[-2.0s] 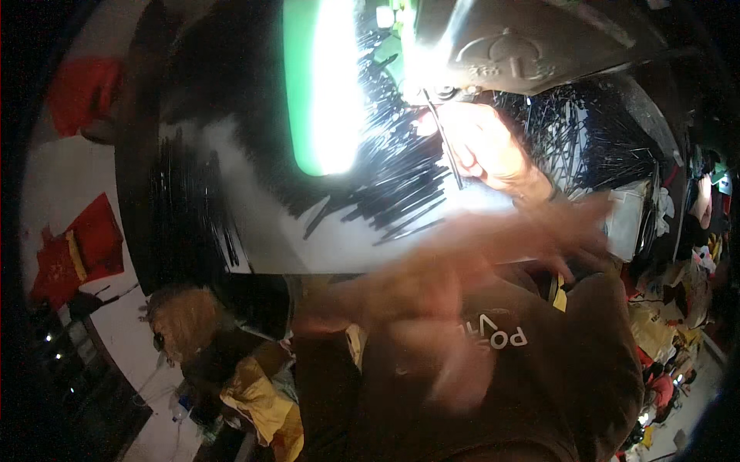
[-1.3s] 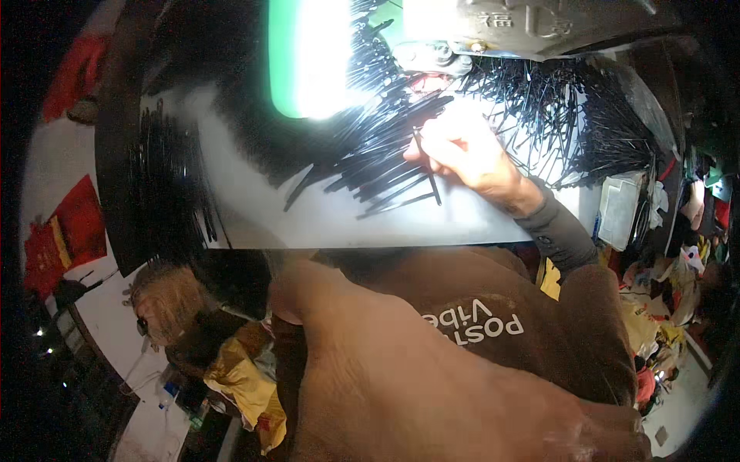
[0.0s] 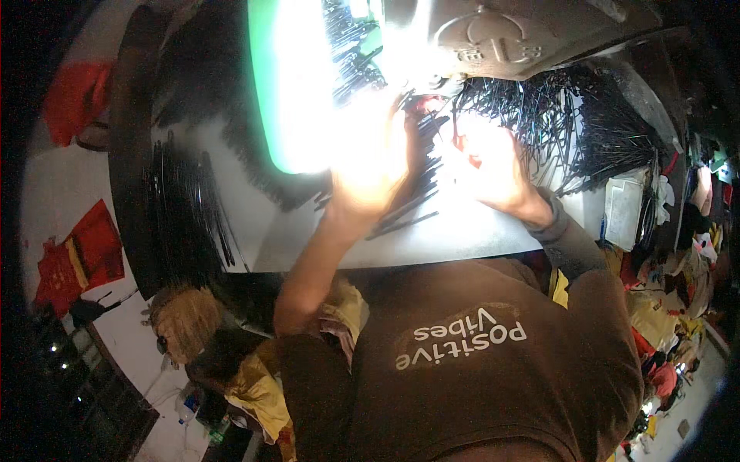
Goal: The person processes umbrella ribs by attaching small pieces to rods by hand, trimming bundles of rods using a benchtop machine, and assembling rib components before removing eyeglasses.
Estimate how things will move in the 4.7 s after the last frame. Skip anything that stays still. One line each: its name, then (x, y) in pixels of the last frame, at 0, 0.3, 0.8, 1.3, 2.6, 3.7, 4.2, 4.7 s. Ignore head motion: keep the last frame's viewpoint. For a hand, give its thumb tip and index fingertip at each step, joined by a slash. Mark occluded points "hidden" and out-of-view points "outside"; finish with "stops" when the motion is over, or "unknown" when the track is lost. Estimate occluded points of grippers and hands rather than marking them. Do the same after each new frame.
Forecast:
short black rod: (453, 129) (452, 120) (452, 121) (455, 114) (459, 121) (461, 114) (461, 111) (443, 120)
left hand: (392, 118)/(396, 95) (399, 113)/(405, 88) (405, 112)/(414, 82) (412, 114)/(423, 82) (388, 138)/(394, 110) (396, 111)/(416, 81) (397, 114)/(424, 78) (384, 148)/(392, 163)
right hand: (448, 152)/(449, 144) (438, 133)/(438, 125) (437, 130)/(437, 124) (444, 120)/(442, 112) (453, 117)/(443, 120) (448, 116)/(446, 122) (448, 114)/(446, 121) (448, 118)/(421, 115)

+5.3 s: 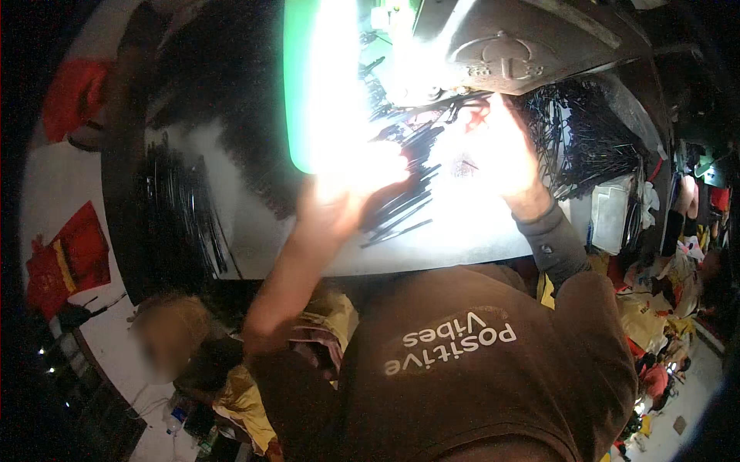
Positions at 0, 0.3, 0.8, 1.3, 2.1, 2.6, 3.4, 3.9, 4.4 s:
left hand: (364, 141)/(381, 130) (372, 102)/(396, 90) (352, 107)/(392, 85) (351, 90)/(356, 90) (413, 143)/(420, 142) (422, 124)/(431, 120) (434, 118)/(422, 95) (439, 110)/(430, 100) (432, 111)/(425, 99)
right hand: (498, 100)/(478, 103) (494, 91)/(473, 89) (491, 95)/(468, 89) (492, 122)/(470, 128) (577, 131)/(580, 122) (458, 133)/(449, 116) (449, 112)/(437, 111) (448, 103)/(436, 105) (450, 102)/(438, 111)

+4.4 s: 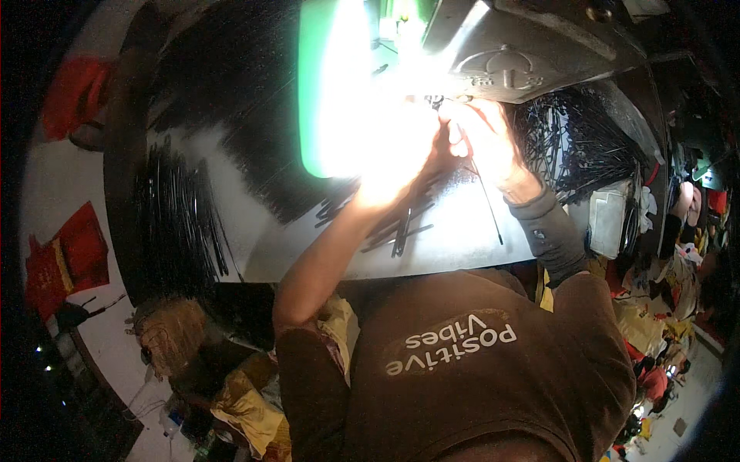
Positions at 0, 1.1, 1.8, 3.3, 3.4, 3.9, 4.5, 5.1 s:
thin black umbrella rib: (482, 185) (450, 196) hidden (422, 236) (421, 236) (421, 233) hidden hidden
left hand: (436, 118)/(429, 106) (438, 109)/(429, 88) (438, 115)/(435, 94) (411, 157)/(401, 145) (411, 159)/(399, 147) (410, 154)/(397, 145) (248, 166)/(238, 155) (392, 162)/(392, 137)
right hand: (454, 110)/(441, 119) (444, 151)/(433, 181) (453, 166)/(435, 187) (431, 214)/(429, 188) (428, 215)/(427, 185) (425, 210)/(425, 180) (430, 205)/(435, 181) (424, 196)/(413, 179)

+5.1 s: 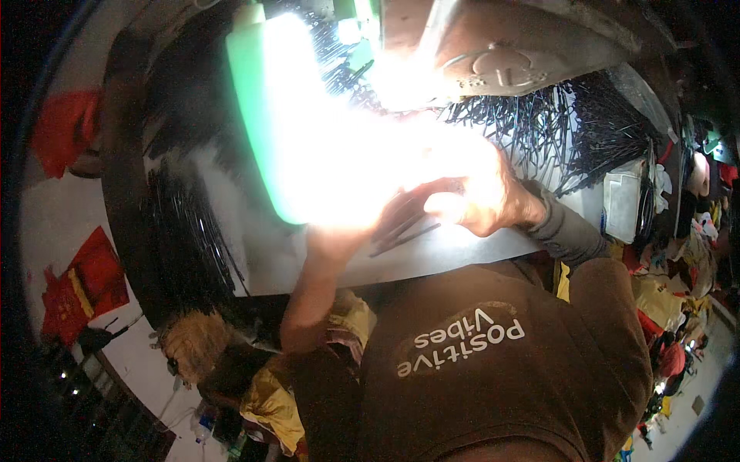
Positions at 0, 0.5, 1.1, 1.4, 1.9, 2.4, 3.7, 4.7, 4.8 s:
left hand: (388, 164)/(385, 138) (407, 154)/(407, 121) (393, 150)/(391, 127) (389, 151)/(386, 131) (399, 166)/(405, 151) (412, 177)/(403, 181) (420, 191)/(412, 194) (597, 121)/(586, 111) (591, 85)/(580, 80)
right hand: (424, 201)/(411, 184) (433, 179)/(419, 177) (423, 183)/(401, 178) (420, 173)/(399, 184) (442, 174)/(402, 184) (559, 35)/(558, 20) unknown

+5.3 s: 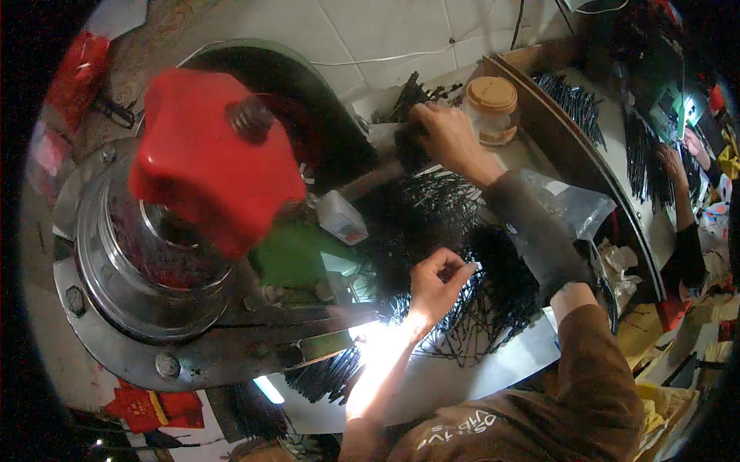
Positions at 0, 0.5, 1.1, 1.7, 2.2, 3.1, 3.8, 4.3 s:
black smartphone: (412, 144) hidden hidden hidden (438, 142) hidden (389, 134) (389, 134)
small white box of black rods: (401, 115) (411, 129) (429, 141) (443, 154) (416, 123) (388, 112) stops
left hand: (473, 267)/(463, 270) (482, 277)/(471, 280) (489, 284)/(478, 286) (496, 300)/(487, 299) (482, 306)/(473, 307) (479, 337)/(469, 335) (464, 341)/(457, 335) (466, 343)/(462, 333)
right hand: (424, 133)/(420, 116) (443, 150)/(443, 136) (470, 169)/(465, 156) (479, 173)/(478, 166) (450, 120)/(442, 103) (387, 166)/(381, 141) (384, 174)/(381, 163) (377, 163)/(388, 163)

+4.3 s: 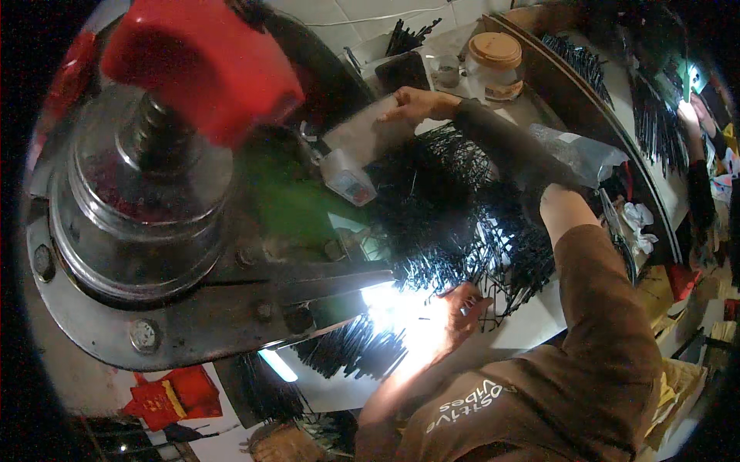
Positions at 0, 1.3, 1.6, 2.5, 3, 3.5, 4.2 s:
flat brown cardboard box: (368, 132) (362, 129) (365, 131) (355, 140) (358, 140) (354, 138) (369, 122)
left hand: (485, 306)/(480, 295) (494, 316)/(481, 305) (506, 328)/(488, 315) (493, 334)/(479, 310) (494, 333)/(484, 305) (496, 330)/(486, 311) (484, 309)/(478, 300)
right hand: (384, 120)/(394, 122) (372, 80)/(381, 88) (371, 78)/(378, 88) (354, 123)/(338, 113) (342, 140)/(347, 127) (345, 142)/(344, 128) (357, 118)/(370, 100)

